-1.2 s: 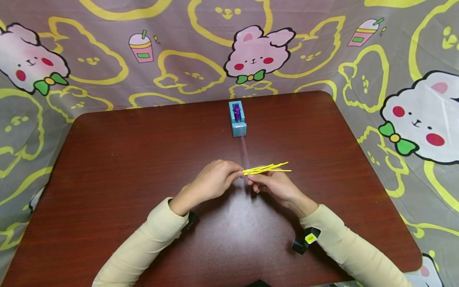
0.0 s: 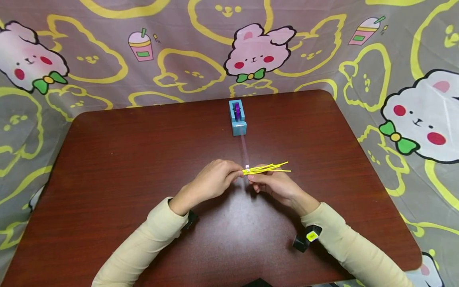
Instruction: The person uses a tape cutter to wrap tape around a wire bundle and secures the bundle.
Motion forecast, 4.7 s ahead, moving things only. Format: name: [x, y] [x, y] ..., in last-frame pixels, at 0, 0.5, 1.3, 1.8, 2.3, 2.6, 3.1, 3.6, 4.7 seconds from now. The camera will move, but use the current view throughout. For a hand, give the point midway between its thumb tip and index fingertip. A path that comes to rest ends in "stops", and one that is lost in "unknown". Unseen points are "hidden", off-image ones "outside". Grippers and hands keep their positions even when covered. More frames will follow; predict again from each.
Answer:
right hand: [248, 177] [254, 167] [255, 177] [255, 177] [255, 177] [254, 177] [252, 177] [250, 175] [254, 168]

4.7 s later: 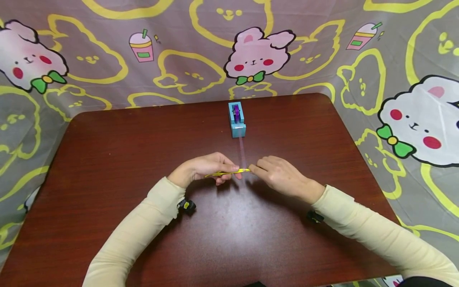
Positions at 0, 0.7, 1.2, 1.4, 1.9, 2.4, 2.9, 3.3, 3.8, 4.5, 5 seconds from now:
yellow wire bundle: [243, 171] [245, 168] [242, 166] [242, 166] [244, 167] [245, 166] [244, 167] [244, 167] [245, 165] [245, 163] [245, 161]
right hand: [253, 170] [249, 173] [248, 162] [246, 167] [253, 172] [256, 171] [254, 171] [254, 171] [255, 165] [254, 164] [253, 161]

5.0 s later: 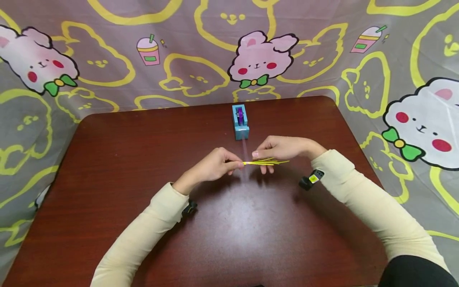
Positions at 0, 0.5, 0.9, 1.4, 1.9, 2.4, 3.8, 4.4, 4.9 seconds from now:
left hand: [243, 168] [244, 166] [246, 165] [246, 165] [244, 164] [243, 160] [237, 161] stops

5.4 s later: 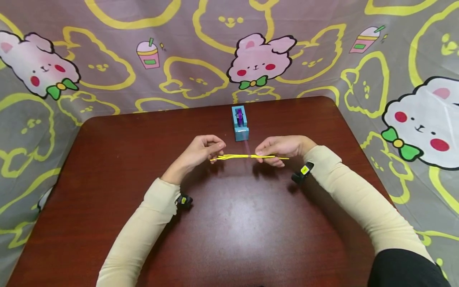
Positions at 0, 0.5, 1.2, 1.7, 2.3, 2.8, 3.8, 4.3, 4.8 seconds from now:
left hand: [226, 146] [234, 150] [241, 159] [238, 158] [238, 156] [238, 155] [239, 153] [239, 151] [241, 157]
right hand: [261, 159] [260, 160] [258, 160] [256, 158] [250, 155] [257, 159] [257, 157] stops

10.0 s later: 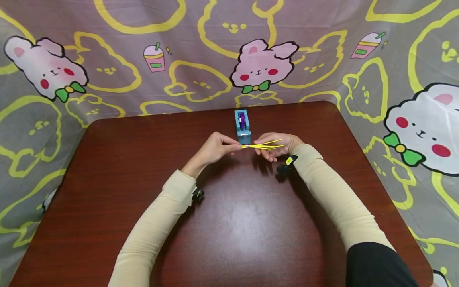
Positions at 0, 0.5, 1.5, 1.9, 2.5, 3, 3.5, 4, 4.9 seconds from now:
right hand: [258, 149] [258, 148] [256, 149] [256, 148] [253, 140] [252, 143] [254, 148] [255, 148] [257, 144]

